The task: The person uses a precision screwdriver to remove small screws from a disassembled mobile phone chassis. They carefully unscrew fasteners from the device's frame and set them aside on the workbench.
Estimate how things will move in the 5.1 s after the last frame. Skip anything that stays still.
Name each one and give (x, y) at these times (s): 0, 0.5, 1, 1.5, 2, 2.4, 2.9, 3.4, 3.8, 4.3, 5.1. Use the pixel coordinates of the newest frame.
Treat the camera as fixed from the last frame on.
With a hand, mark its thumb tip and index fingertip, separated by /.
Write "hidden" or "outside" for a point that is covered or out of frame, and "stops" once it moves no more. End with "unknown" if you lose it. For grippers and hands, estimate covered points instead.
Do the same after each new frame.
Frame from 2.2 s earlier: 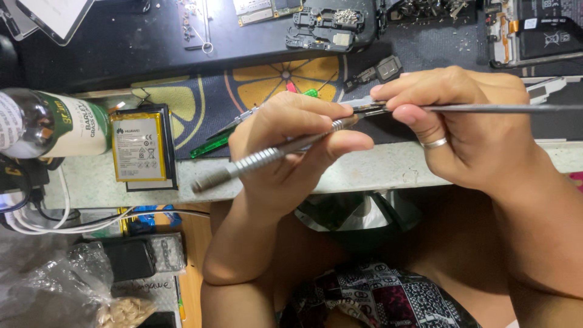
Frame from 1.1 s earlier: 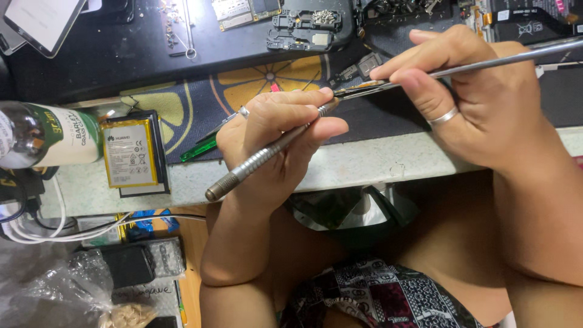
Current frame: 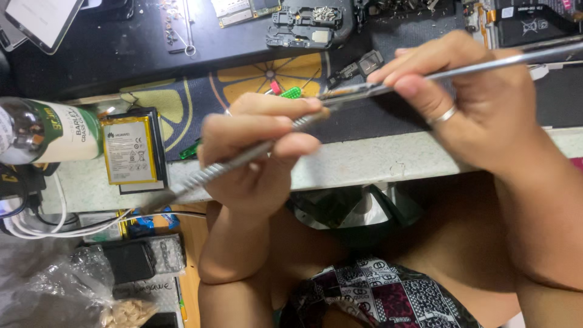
ribbed silver precision tool: (239, 162) (285, 165) (323, 162) (304, 137) (299, 135) (303, 134) (300, 137) (310, 130) (315, 132) (334, 143) (309, 123)
long metal spudger: (474, 67) (478, 81) (500, 85) (483, 120) (470, 121) (427, 116) (445, 113) (539, 63) (527, 114) (488, 119) (484, 87)
thin phone chassis with screen: (348, 93) (358, 94) (369, 87) (391, 86) (386, 82) (380, 86) (377, 86) (386, 89) (386, 89) (371, 94) (387, 93)
left hand: (315, 146)/(277, 122) (364, 146)/(324, 123) (392, 124)/(362, 109) (367, 112)/(340, 89) (365, 108)/(333, 97) (372, 108)/(349, 100) (371, 98)/(347, 98) (370, 98)/(348, 95) (377, 95)/(351, 94) (375, 104)/(354, 100) (383, 98)/(360, 94)
right hand: (397, 79)/(402, 76) (398, 86)/(405, 69) (399, 93)/(401, 79) (400, 118)/(414, 87) (393, 115)/(417, 80) (372, 114)/(395, 80) (385, 104)/(392, 83) (440, 84)/(416, 81) (415, 105)/(420, 86) (399, 102)/(399, 88) (400, 92)/(408, 86)

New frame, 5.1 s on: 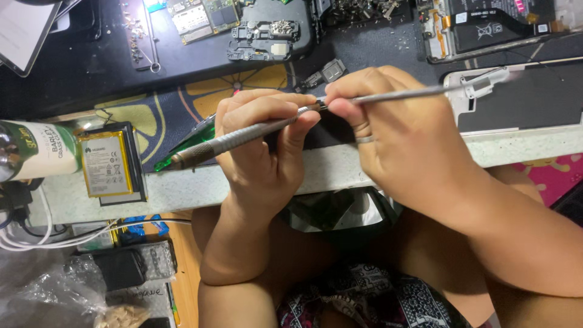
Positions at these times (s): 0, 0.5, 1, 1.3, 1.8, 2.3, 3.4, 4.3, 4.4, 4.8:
ribbed silver precision tool: (246, 135) (253, 132) (256, 135) (250, 130) (242, 92) (254, 110) (241, 105) (266, 111) (277, 116) (284, 111)
long metal spudger: (410, 93) (437, 83) (433, 86) (438, 94) (435, 81) (428, 146) (438, 83) (439, 136) (432, 162) (391, 175)
thin phone chassis with screen: (321, 103) (322, 102) (321, 102) (318, 102) (323, 103) (320, 100) (323, 95) (331, 91) (331, 95) (329, 98)
left hand: (317, 108)/(289, 106) (312, 108)/(284, 106) (315, 115)/(287, 109) (313, 109)/(284, 105) (310, 96)/(284, 94) (313, 101)/(282, 98) (308, 93)/(281, 90) (327, 94)/(301, 91) (329, 98)/(309, 93) (328, 103)/(308, 101)
right hand: (336, 101)/(341, 95) (354, 88)/(353, 91) (355, 85)/(353, 89) (347, 96)/(342, 92) (350, 93)/(346, 94) (338, 107)/(348, 99) (361, 88)/(353, 90) (351, 100)/(357, 92) (348, 103)/(352, 95) (340, 107)/(347, 98)

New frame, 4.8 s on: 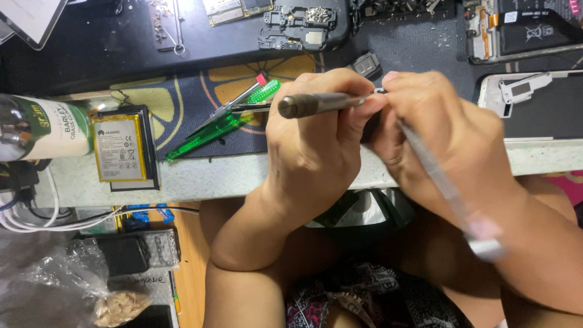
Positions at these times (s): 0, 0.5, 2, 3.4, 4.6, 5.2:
ribbed silver precision tool: (330, 101) (297, 96) (310, 90) (314, 93) (304, 92) (305, 83)
long metal spudger: (439, 179) (509, 75) (495, 100) (510, 131) (484, 195) (526, 109)
thin phone chassis with screen: (379, 91) (392, 90) (386, 89) (390, 89) (396, 84) (399, 90)
left hand: (379, 96)/(359, 93) (377, 93)/(354, 87) (371, 86)/(344, 81) (374, 87)/(349, 78) (374, 89)/(353, 76) (375, 86)/(352, 68)
right hand: (386, 102)/(398, 92) (442, 78)/(427, 83) (415, 86)/(422, 86) (412, 98)/(427, 90) (416, 106)/(428, 93) (453, 100)/(446, 91)

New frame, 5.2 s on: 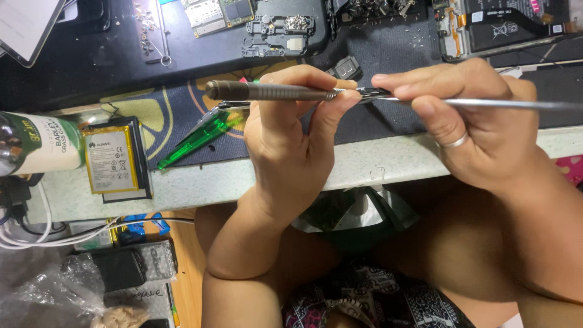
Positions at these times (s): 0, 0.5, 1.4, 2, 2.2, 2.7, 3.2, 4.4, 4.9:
ribbed silver precision tool: (278, 92) (288, 108) (298, 122) (285, 106) (289, 106) (288, 107) (277, 121) (158, 103) (171, 115)
long metal spudger: (483, 103) (476, 161) (444, 162) (490, 89) (493, 112) (476, 189) (509, 152) (515, 64) (519, 48)
thin phone chassis with screen: (366, 93) (370, 94) (365, 95) (371, 96) (372, 93) (371, 96) (362, 94) (305, 80) (310, 88)
left hand: (344, 91)/(320, 76) (354, 95)/(331, 86) (357, 95)/(338, 92) (354, 95)/(332, 87) (359, 96)/(333, 87) (356, 96)/(334, 90) (339, 92)/(323, 91) (237, 87)/(214, 90) (254, 95)/(223, 92)
right hand: (416, 99)/(412, 92) (385, 120)/(394, 100) (378, 110)/(392, 95) (399, 97)/(396, 89) (392, 106)/(402, 89) (377, 123)/(391, 102) (386, 115)/(401, 92) (471, 60)/(443, 63) (473, 47)/(451, 50)

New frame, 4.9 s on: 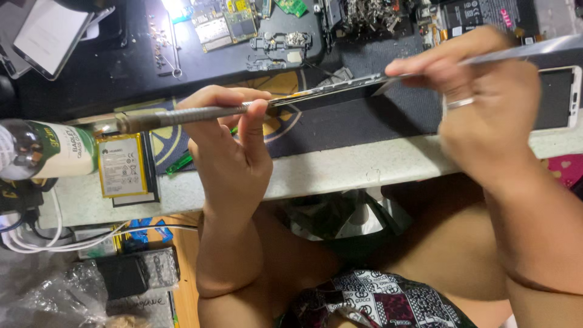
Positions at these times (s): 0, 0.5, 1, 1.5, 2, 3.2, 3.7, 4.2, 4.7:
ribbed silver precision tool: (187, 116) (182, 162) (200, 180) (210, 176) (218, 132) (205, 104) (154, 152) (199, 187) (210, 191)
long metal spudger: (487, 58) (420, 76) (379, 87) (388, 99) hidden hidden hidden (360, 110) (360, 110)
thin phone chassis with screen: (310, 93) (303, 119) (284, 138) (291, 131) (293, 121) (343, 109) (344, 113) (339, 122) (344, 121)
left hand: (260, 100)/(232, 96) (257, 137)/(224, 132) (254, 159)/(225, 146) (263, 154)/(232, 143) (267, 133)/(240, 124) (271, 117)/(244, 108) (226, 142)/(194, 137) (237, 170)/(206, 171) (254, 173)/(219, 171)
right hand: (448, 57)/(432, 61) (435, 63)/(436, 67) (351, 99)/(363, 88) (369, 109)/(367, 98) (313, 155)/(303, 122) (306, 144)/(296, 125) (307, 147)/(302, 134) (330, 151)/(313, 136) (323, 149)/(322, 139)

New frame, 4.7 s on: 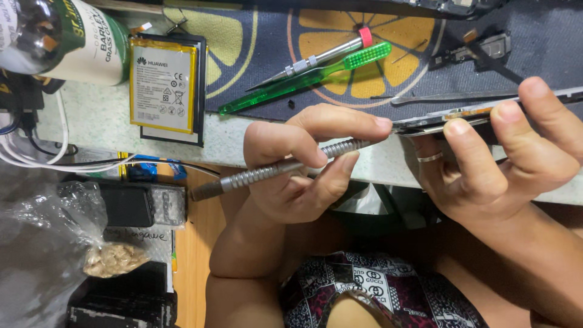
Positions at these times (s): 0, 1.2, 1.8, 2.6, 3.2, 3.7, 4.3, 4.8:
ribbed silver precision tool: (287, 166) (310, 175) (317, 163) (309, 152) (312, 167) (302, 199) (329, 190) (331, 189)
thin phone chassis with screen: (496, 111) (489, 112) (486, 108) (481, 108) (496, 106) (489, 117) (484, 124) (487, 121)
left hand: (357, 155)/(316, 143) (366, 161)/(345, 167) (370, 148)/(346, 134) (371, 140)/(349, 127) (375, 147)/(358, 143) (392, 177)/(368, 152) (391, 157)/(385, 138) (393, 142)/(378, 139)
right hand: (424, 134)/(459, 129) (428, 137)/(460, 131) (431, 136)/(460, 123) (436, 137)/(463, 124) (445, 125)/(466, 128) (449, 145)/(477, 146) (446, 154)/(484, 156) (450, 158)/(477, 162)

